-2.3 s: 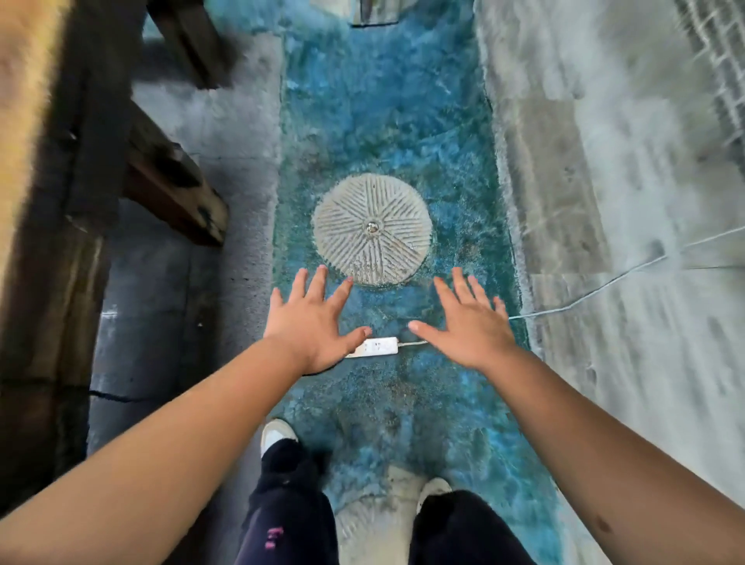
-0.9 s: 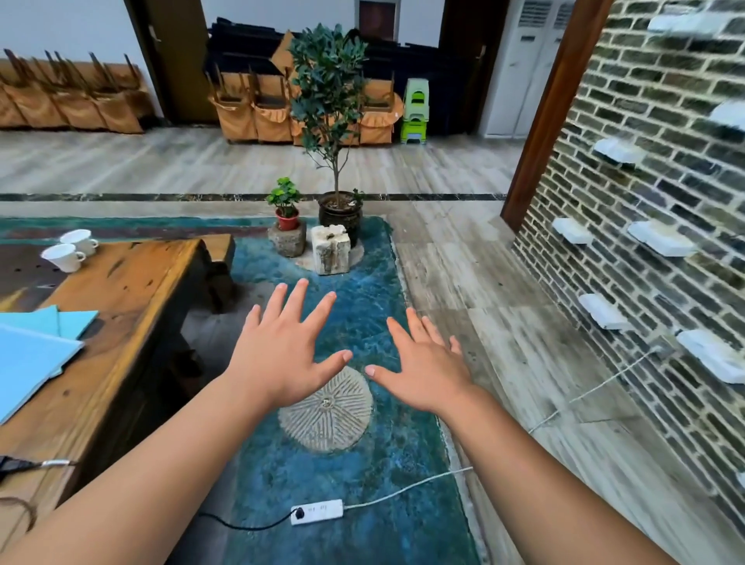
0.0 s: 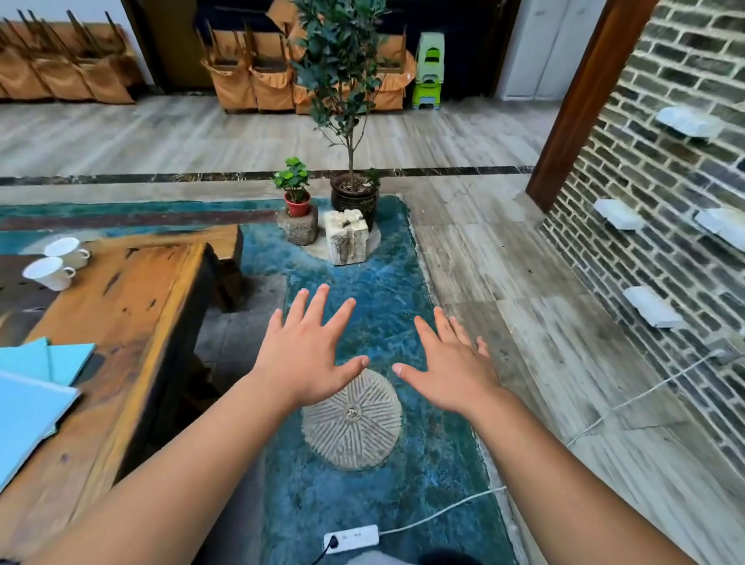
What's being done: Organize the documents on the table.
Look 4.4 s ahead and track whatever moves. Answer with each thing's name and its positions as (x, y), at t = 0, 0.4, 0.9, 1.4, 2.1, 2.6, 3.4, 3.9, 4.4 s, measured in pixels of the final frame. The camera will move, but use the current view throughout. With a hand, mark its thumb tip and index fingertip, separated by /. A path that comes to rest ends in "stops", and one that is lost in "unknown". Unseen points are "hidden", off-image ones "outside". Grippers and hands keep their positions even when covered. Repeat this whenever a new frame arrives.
light blue booklet with white spine: (23, 417) (23, 417) (23, 417) (23, 417) (23, 417) (23, 417) outside outside (26, 427)
left hand: (368, 354)/(352, 294) (368, 294)/(355, 251) (330, 244)/(301, 226) (231, 315)/(172, 326) (109, 355)/(51, 366) (66, 367)/(17, 391) (35, 383)/(18, 398) outside (53, 456)/(44, 463)
right hand: (393, 362)/(417, 312) (385, 306)/(404, 269) (354, 246)/(351, 222) (244, 302)/(211, 285) (124, 348)/(97, 335) (87, 364)/(67, 361) (11, 390)/(12, 380) outside/(7, 379) (72, 381)/(63, 390)

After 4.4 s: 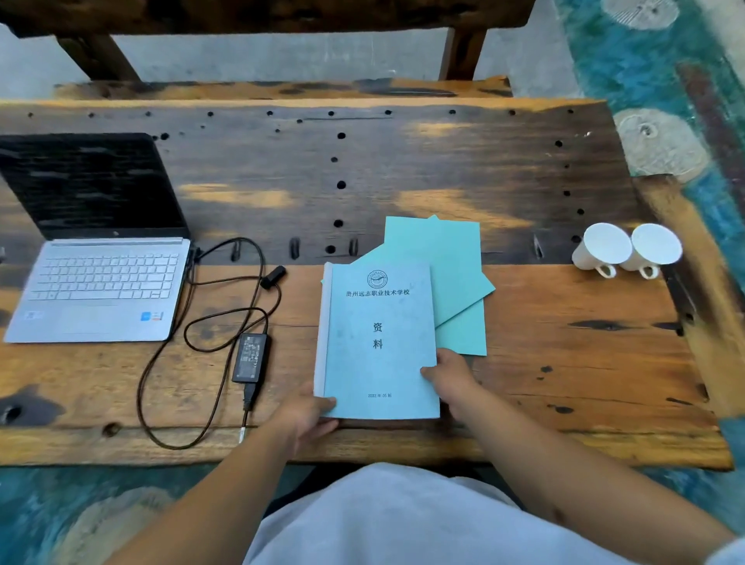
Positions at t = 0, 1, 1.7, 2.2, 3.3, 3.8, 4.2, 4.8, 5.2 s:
light blue booklet with white spine: (377, 340) (349, 330) (349, 325) (363, 325) (370, 379) (370, 379) (370, 379) hidden hidden
turquoise booklet: (436, 283) (436, 278) (431, 263) (478, 256) (372, 243) (390, 309) (369, 306) (362, 314) (358, 313)
left hand: (334, 400)/(333, 386) (301, 373)/(304, 369) (305, 368)/(307, 364) (297, 376)/(286, 367) (398, 303)/(396, 275) (351, 347)/(370, 318) (331, 307)/(329, 300) (308, 333)/(316, 317) (315, 325)/(311, 318)
right hand: (425, 372)/(417, 360) (430, 311)/(437, 316) (422, 292)/(426, 291) (475, 284)/(479, 274) (432, 270)/(454, 235) (434, 311)/(423, 302) (414, 332)/(406, 319) (408, 349)/(407, 338) (395, 343)/(402, 334)

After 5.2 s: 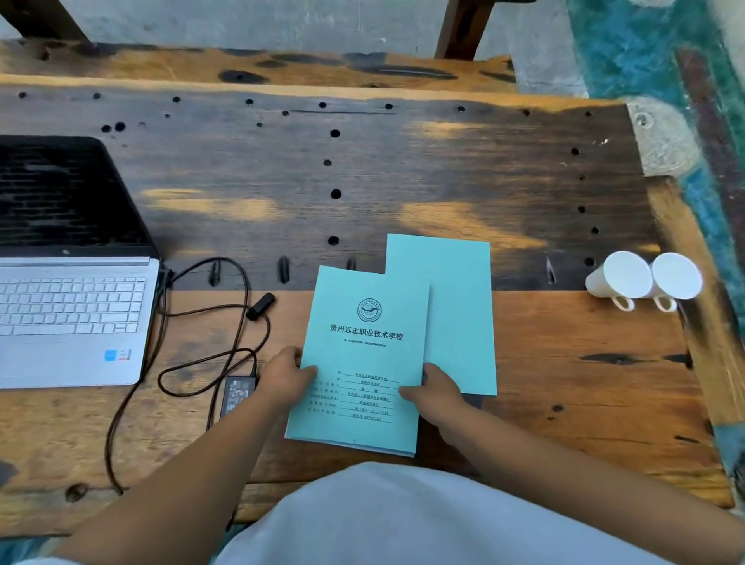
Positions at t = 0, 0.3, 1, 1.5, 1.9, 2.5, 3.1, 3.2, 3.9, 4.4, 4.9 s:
turquoise booklet: (362, 359) (345, 356) (347, 349) stops
turquoise booklet: (448, 311) (448, 311) (448, 311) (448, 311) (448, 311) (453, 303) (462, 300) (473, 303) (493, 400) (414, 473) (404, 458)
left hand: (311, 366)/(305, 354) (293, 370)/(288, 361) (378, 407)/(379, 337) (377, 408)/(380, 338) (377, 409)/(379, 337) (376, 408)/(380, 337) (360, 403)/(379, 337) (359, 399)/(380, 337) (444, 350)/(453, 329) (345, 385)/(360, 366) (399, 312)/(380, 256)
right hand: (401, 388)/(407, 374) (392, 374)/(392, 365) (472, 343)/(487, 343) (471, 336)/(485, 333) (477, 331)/(491, 332) (472, 328)/(477, 326) (482, 325)/(476, 317) (493, 326)/(486, 317) (420, 416)/(428, 376) (447, 437)/(430, 394) (447, 396)/(437, 362)

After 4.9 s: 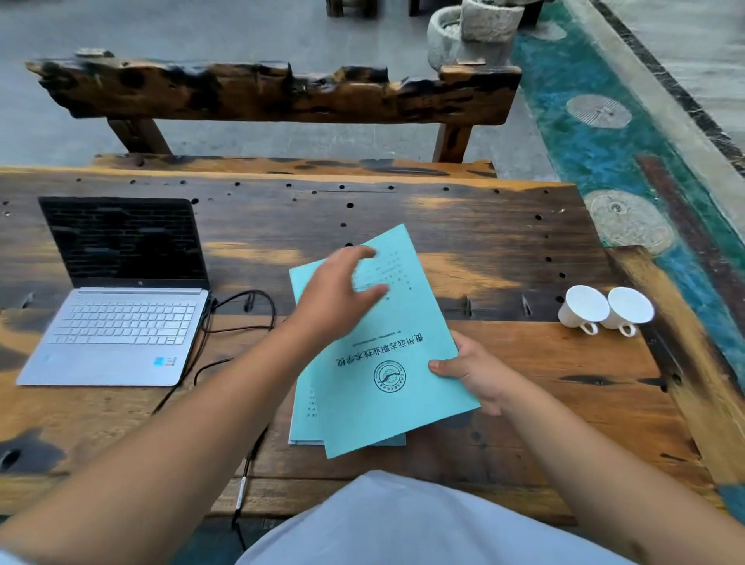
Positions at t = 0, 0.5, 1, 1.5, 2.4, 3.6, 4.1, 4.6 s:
turquoise booklet: (305, 414) (305, 414) (305, 414) hidden hidden (351, 321) (353, 321) hidden
turquoise booklet: (380, 344) (388, 335) (356, 325) (348, 370) (352, 368) (356, 349) stops
left hand: (385, 285)/(373, 251) (393, 288)/(382, 287) (315, 311)/(319, 317) (312, 356)/(311, 351) (324, 349)/(315, 347) (307, 351)/(310, 330) (311, 362)/(309, 339) (314, 350)/(309, 342)
right hand: (427, 368)/(418, 342) (487, 288)/(435, 322) (392, 336)/(376, 341) (376, 396)/(373, 389) (390, 368)/(397, 362) (395, 355)/(393, 337) (397, 368)/(398, 351) (392, 356)/(396, 347)

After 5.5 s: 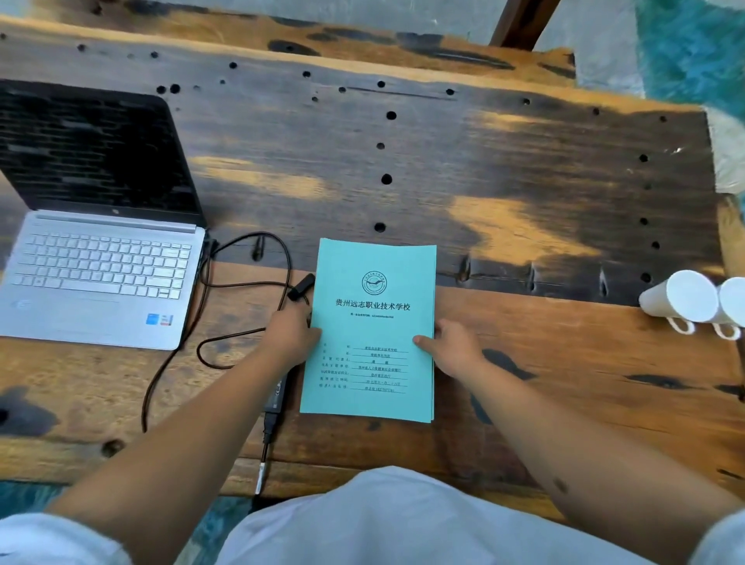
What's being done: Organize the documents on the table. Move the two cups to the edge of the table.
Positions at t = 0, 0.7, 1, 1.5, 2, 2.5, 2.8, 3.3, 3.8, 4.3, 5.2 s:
left hand: (315, 327)/(315, 317) (372, 380)/(344, 311) (371, 422)/(340, 340) (487, 471)/(500, 382) outside outside outside outside outside outside (714, 315)/(670, 263)
right hand: (416, 336)/(420, 330) (418, 396)/(452, 326) (436, 428)/(472, 348) (528, 516)/(595, 456) outside outside outside outside outside outside (717, 315)/(726, 270)

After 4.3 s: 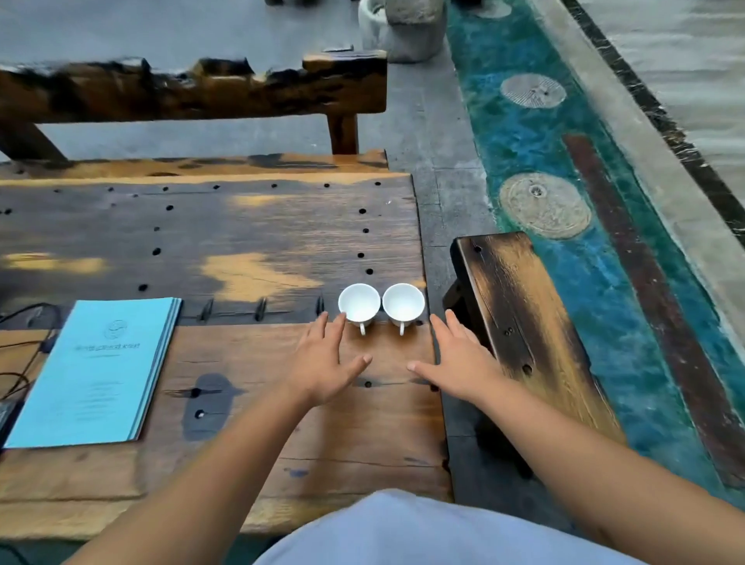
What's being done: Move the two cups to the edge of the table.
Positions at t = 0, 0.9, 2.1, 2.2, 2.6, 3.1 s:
white cup with handle: (359, 305) (364, 303) (354, 456) (352, 464) (353, 469) (361, 472)
white cup with handle: (403, 304) (398, 303) (413, 455) (415, 465) (409, 473) (403, 468)
left hand: (367, 352)/(341, 310) (380, 315)/(356, 281) (370, 480)/(347, 421) (368, 488)/(344, 429) (369, 496)/(345, 434) (380, 501)/(352, 437)
right hand: (406, 363)/(433, 312) (383, 314)/(402, 280) (394, 480)/(410, 424) (396, 490)/(413, 433) (389, 499)/(411, 441) (383, 495)/(404, 430)

